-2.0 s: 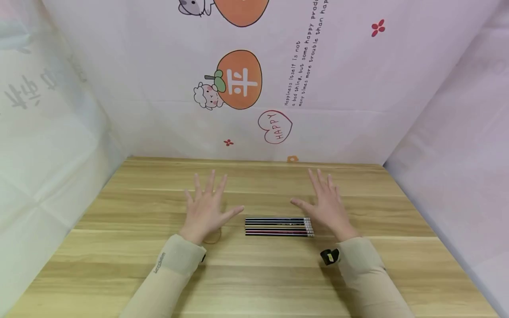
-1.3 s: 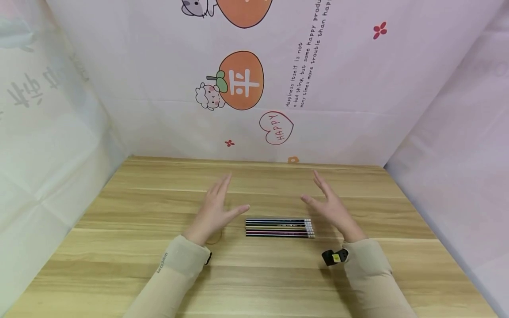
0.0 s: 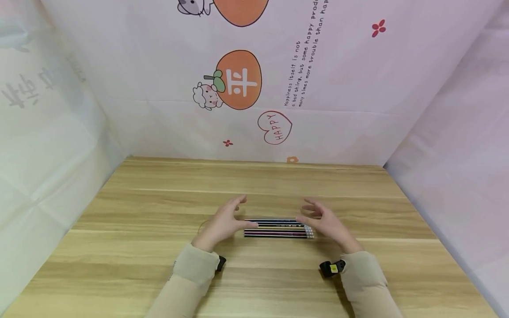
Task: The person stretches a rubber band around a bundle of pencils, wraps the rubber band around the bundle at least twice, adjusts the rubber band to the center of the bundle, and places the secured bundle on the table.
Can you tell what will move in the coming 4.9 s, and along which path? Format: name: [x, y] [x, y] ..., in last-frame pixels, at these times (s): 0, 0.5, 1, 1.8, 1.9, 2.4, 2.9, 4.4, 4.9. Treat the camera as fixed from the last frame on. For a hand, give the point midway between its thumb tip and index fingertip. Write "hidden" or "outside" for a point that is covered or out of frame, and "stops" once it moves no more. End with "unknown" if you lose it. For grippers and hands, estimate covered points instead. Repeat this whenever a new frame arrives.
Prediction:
left hand: [257, 210] [258, 218] [260, 226] [260, 230] [260, 230] [260, 231] [260, 233] [257, 241] [259, 238]
right hand: [306, 207] [304, 215] [302, 222] [303, 228] [303, 228] [303, 229] [302, 232] [304, 239] [305, 237]

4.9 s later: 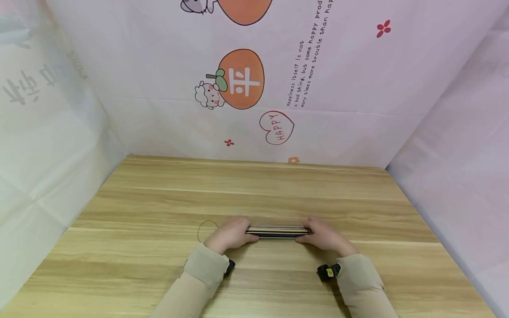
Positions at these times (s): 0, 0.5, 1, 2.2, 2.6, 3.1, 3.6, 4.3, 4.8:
bundle of pencils: [279, 232] [279, 225] [281, 218] stops
left hand: [259, 238] [258, 231] [264, 217] [268, 206] [269, 208] [265, 209] [247, 204] [219, 212] [212, 224]
right hand: [306, 238] [300, 230] [303, 221] [303, 214] [304, 215] stops

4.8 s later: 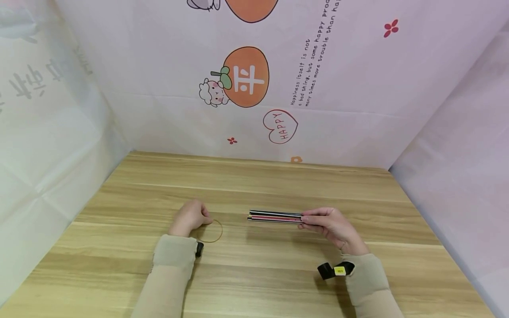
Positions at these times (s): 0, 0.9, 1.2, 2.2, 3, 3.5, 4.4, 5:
tan rubber band: [211, 231] [221, 204] [220, 201] [258, 215] [260, 214] stops
left hand: [214, 222] [230, 196] [233, 196] [271, 214] [272, 214] [272, 212] [273, 214] [276, 215]

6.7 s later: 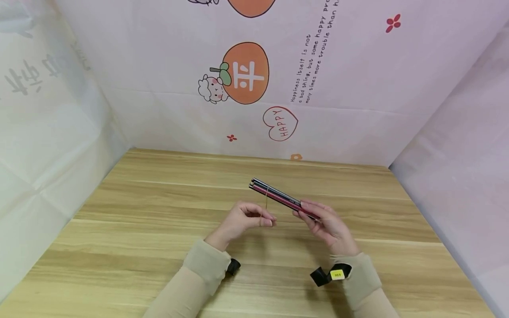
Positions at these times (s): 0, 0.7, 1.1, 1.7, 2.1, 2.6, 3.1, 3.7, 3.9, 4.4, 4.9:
bundle of pencils: [284, 200] [279, 193] [279, 193] [279, 198] [281, 203] [282, 210] [282, 212] [281, 211] [281, 210] [281, 207] [280, 204]
tan rubber band: [266, 204] [255, 192] [254, 192] [249, 197] [247, 197] [250, 202] [258, 209] [259, 210] [258, 210] [257, 205] [260, 200]
left hand: [279, 221] [253, 179] [253, 180] [253, 185] [256, 190] [263, 200] [268, 209] [273, 212] [273, 213] [270, 209] [268, 202]

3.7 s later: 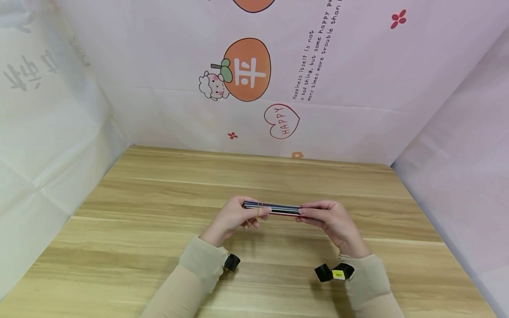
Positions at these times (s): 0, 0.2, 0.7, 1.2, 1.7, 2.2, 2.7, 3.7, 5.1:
bundle of pencils: [282, 210] [282, 209] [283, 206] [281, 203] [285, 199] [285, 195] [285, 192] [289, 186] [293, 202]
tan rubber band: [260, 209] [259, 209] [259, 204] [261, 199] [265, 200] [268, 195] [269, 194] [263, 181] [272, 197]
left hand: [274, 211] [274, 212] [271, 208] [269, 201] [270, 209] [273, 219] [281, 215] [265, 178] [265, 190]
right hand: [305, 210] [305, 209] [306, 207] [305, 204] [309, 202] [309, 201] [309, 199] [312, 196] [322, 203]

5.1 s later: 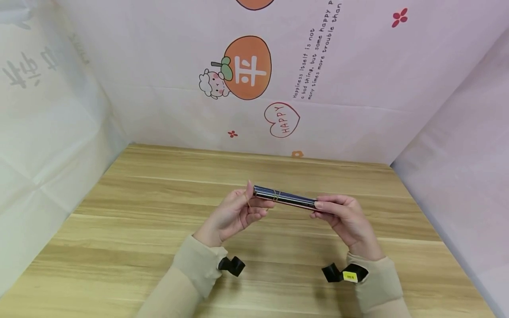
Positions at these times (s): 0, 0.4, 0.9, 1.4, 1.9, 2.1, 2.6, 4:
bundle of pencils: [293, 201] [294, 209] [294, 211] [293, 209] [293, 207] [293, 206] [294, 205] [289, 208]
tan rubber band: [272, 196] [269, 207] [269, 210] [266, 209] [267, 204] stops
left hand: [265, 189] [270, 206] [271, 208] [271, 206] [271, 206] [271, 205] [265, 200] [276, 206]
right hand: [322, 202] [322, 210] [320, 213] [318, 212] [318, 209] [317, 209] [319, 207] [313, 208]

